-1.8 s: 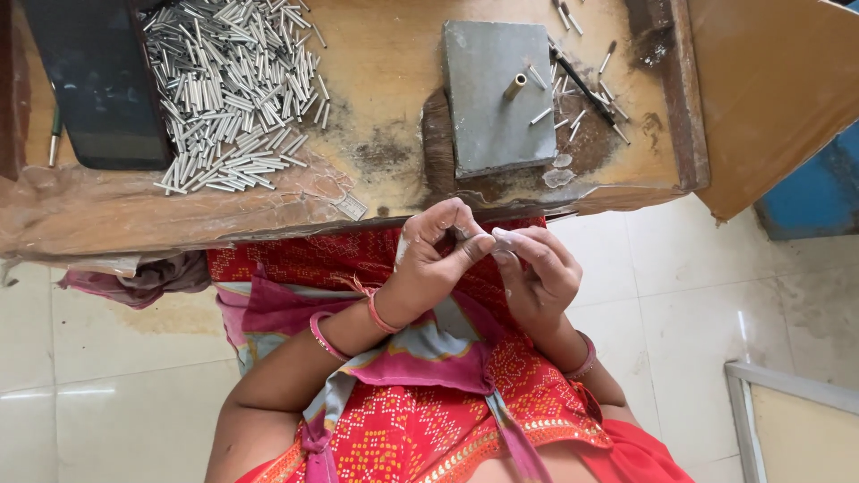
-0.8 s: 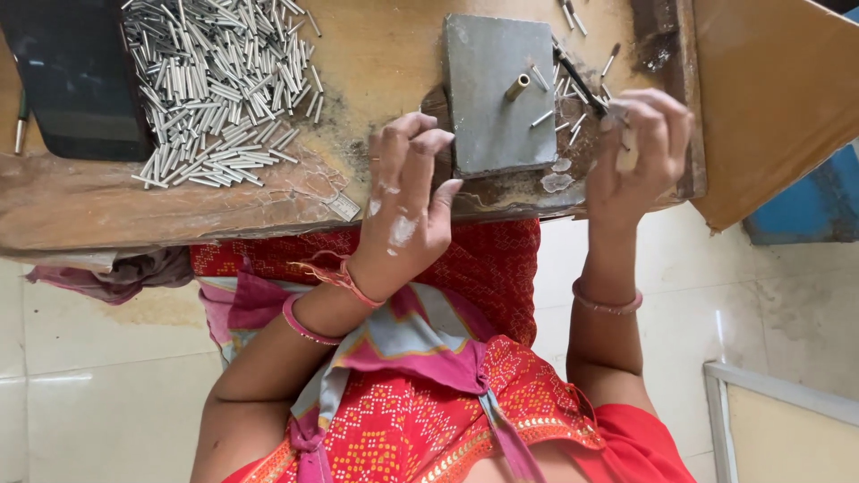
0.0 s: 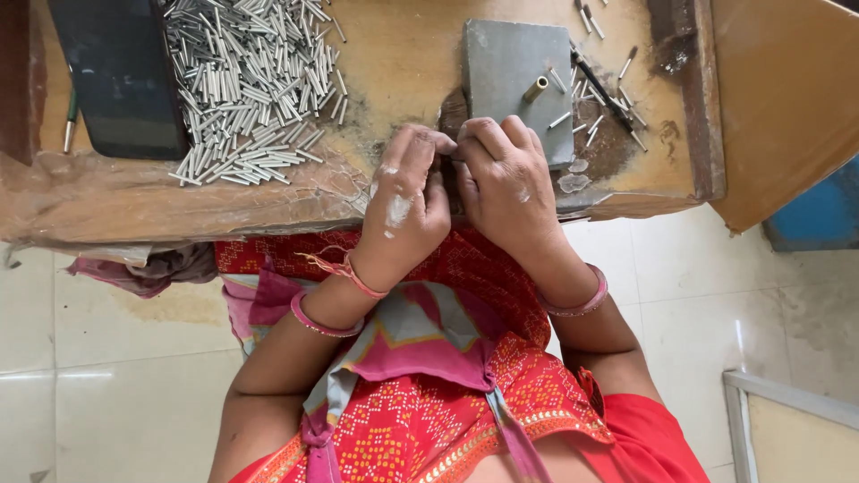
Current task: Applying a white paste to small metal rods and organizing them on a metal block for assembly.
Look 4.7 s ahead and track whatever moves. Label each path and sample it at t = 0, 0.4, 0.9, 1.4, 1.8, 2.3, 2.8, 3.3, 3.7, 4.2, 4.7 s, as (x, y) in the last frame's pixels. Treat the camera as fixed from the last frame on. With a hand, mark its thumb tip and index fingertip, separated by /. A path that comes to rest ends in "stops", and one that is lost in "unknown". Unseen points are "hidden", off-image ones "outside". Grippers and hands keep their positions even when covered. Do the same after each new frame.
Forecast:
tuft of brown bristles: hidden (454, 162) (471, 196) (502, 234) (485, 232) (500, 203) (496, 199) (492, 181) (505, 187) (511, 203) (518, 220)
left hand: (430, 177)/(448, 143) (446, 173)/(447, 156) (448, 213)/(471, 175) (489, 236)/(490, 230) (485, 233)/(478, 235) (355, 116)/(347, 106) (363, 142)/(350, 130) (445, 152)/(442, 150) (491, 193)/(496, 180) (502, 228)/(519, 194) (503, 227)/(505, 222)
right hand: (461, 165)/(460, 148) (464, 169)/(466, 157) (497, 203)/(493, 198) (505, 250)/(491, 230) (484, 239)/(499, 230) (505, 206)/(510, 202) (501, 202)/(508, 197) (500, 185)/(504, 181) (521, 182)/(510, 182) (529, 222)/(522, 195) (533, 229)/(538, 221)

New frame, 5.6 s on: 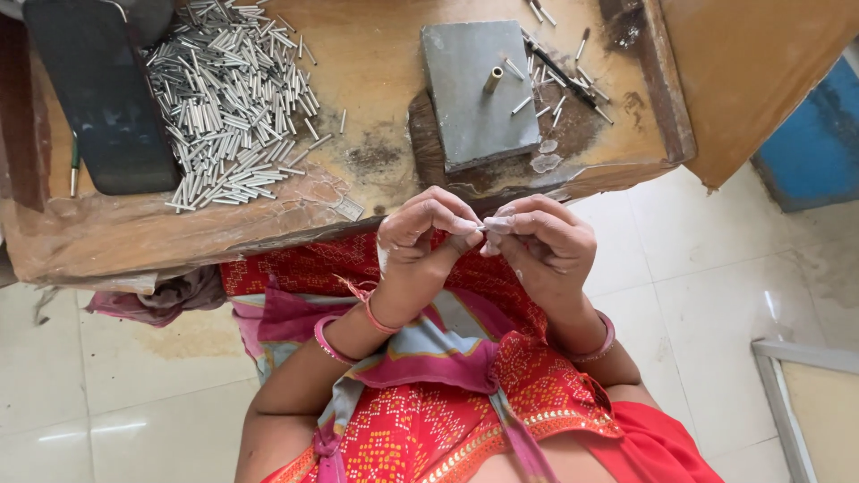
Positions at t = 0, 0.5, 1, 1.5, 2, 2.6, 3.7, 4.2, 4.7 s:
small silver metal tube: (481, 227) (482, 234) (487, 240) (486, 244) (483, 246) (480, 248) (481, 263) (483, 256) (480, 255)
left hand: (478, 234)/(470, 235) (474, 236)/(462, 235) (476, 233)/(468, 242) (479, 247)/(468, 241) (481, 251)/(467, 254) (479, 248)/(462, 252) (483, 265)/(464, 271) (486, 257)/(470, 264) (479, 255)/(467, 259)
right hand: (495, 231)/(497, 225) (491, 241)/(498, 217) (495, 244)/(504, 226) (489, 245)/(497, 236) (487, 250)/(497, 239) (480, 257)/(490, 249) (488, 276)/(494, 268) (489, 269)/(495, 262) (487, 268)/(494, 258)

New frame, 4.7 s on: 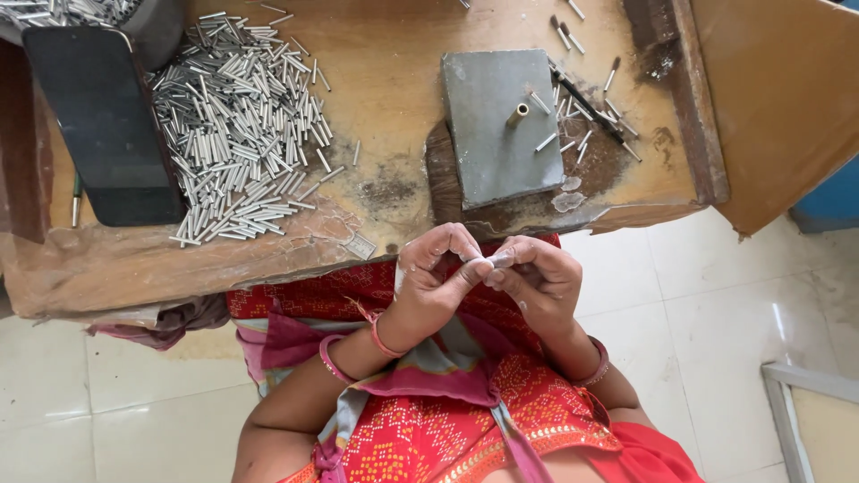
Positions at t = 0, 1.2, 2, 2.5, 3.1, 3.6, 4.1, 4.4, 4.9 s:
small silver metal tube: (489, 262) (490, 265) (489, 263) (494, 259) (495, 258) (500, 266) (511, 277) (514, 269) (526, 248)
left hand: (487, 262)/(474, 267) (499, 268)/(480, 274) (507, 261)/(492, 263) (512, 259)/(498, 258) (512, 257)/(497, 257) (518, 268)/(499, 265) (529, 284)/(511, 277) (524, 270)/(512, 266) (519, 248)/(507, 257)
right hand: (496, 273)/(503, 263) (494, 272)/(500, 260) (494, 264)/(491, 263) (498, 262)/(496, 262) (498, 259)/(496, 260) (500, 267)/(495, 268) (503, 277)/(495, 281) (511, 269)/(511, 261) (539, 260)/(558, 227)

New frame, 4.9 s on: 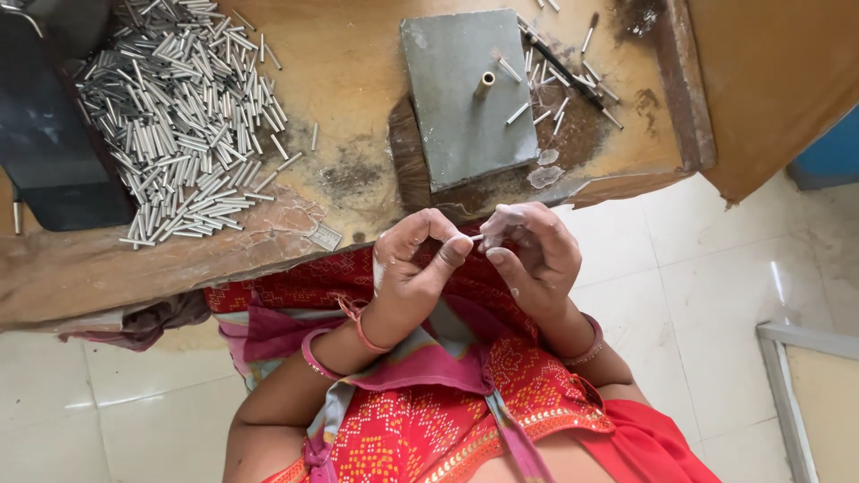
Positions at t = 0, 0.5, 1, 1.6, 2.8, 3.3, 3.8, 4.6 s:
tuft of brown bristles: hidden hidden hidden hidden (458, 196) (467, 192) (457, 173) hidden
left hand: (468, 240)/(458, 249) (470, 245)/(456, 245) (433, 187)/(412, 125) (408, 170)/(417, 139) (454, 200)/(450, 202) (343, 130)/(333, 117) (431, 175)/(443, 164) (464, 216)/(470, 195)
right hand: (490, 250)/(505, 217) (483, 221)/(486, 211) (489, 149)/(492, 139) (442, 165)/(441, 148) (463, 215)/(473, 191) (477, 189)/(478, 179) (467, 175)/(467, 171) (492, 206)/(483, 191)

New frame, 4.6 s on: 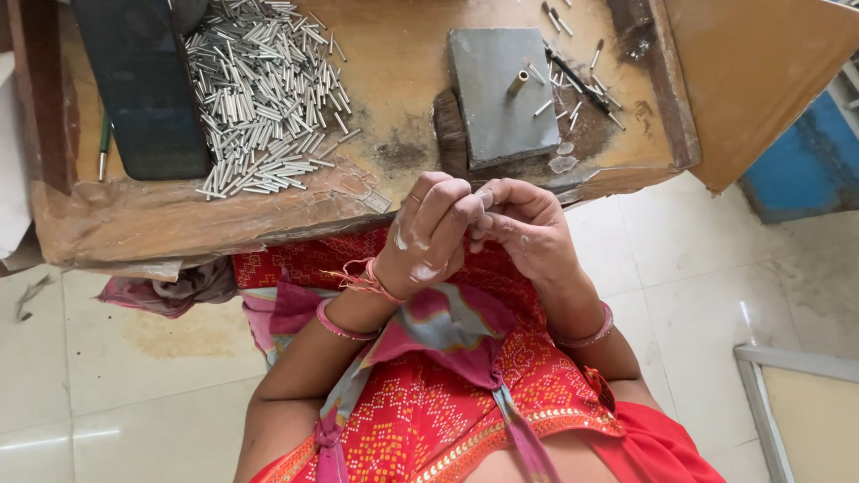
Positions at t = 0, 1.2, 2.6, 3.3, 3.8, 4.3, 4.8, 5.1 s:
small silver metal tube: hidden (474, 201) (461, 196) (452, 186) (451, 200) (458, 209) (461, 215) (465, 220)
left hand: (468, 217)/(478, 195) (465, 209)/(456, 206) (459, 199)/(448, 201) (445, 184)/(434, 193) (442, 195)/(435, 202) (452, 202)/(438, 215) (459, 212)/(441, 216) (461, 218)/(441, 228)
right hand: (492, 215)/(484, 200) (486, 209)/(488, 200) (467, 199)/(475, 191) (454, 189)/(460, 182) (454, 202)/(463, 196) (459, 208)/(474, 203) (466, 217)/(478, 211) (470, 218)/(478, 215)

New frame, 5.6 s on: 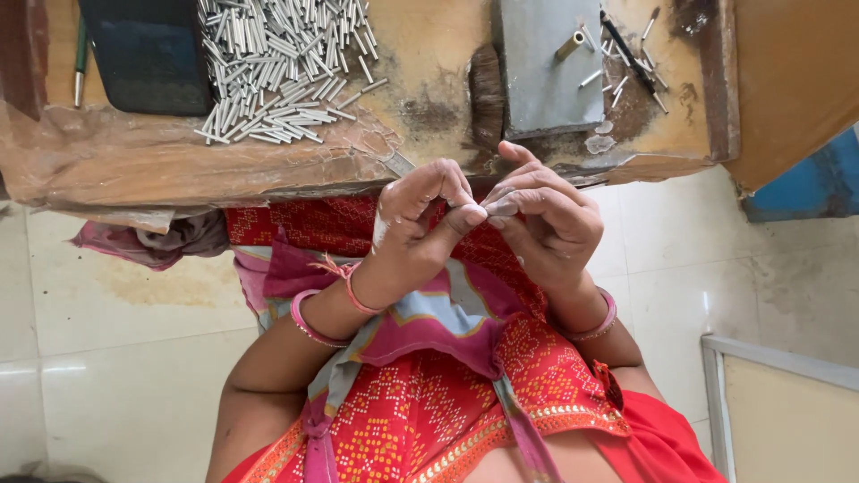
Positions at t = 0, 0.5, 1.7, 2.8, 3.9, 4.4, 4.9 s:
tuft of brown bristles: hidden hidden hidden (461, 90) (495, 168) (486, 176) (482, 159)
left hand: (485, 212)/(468, 212) (492, 274)/(478, 272) (456, 118)/(482, 81) (446, 100)/(444, 84) (491, 168)/(489, 170) (348, 97)/(352, 83) (466, 149)/(480, 136)
right hand: (491, 211)/(500, 207) (502, 271)/(497, 259) (508, 120)/(511, 113) (474, 88)/(485, 74) (495, 179)/(510, 169) (490, 173)/(497, 166) (493, 162)/(496, 155)

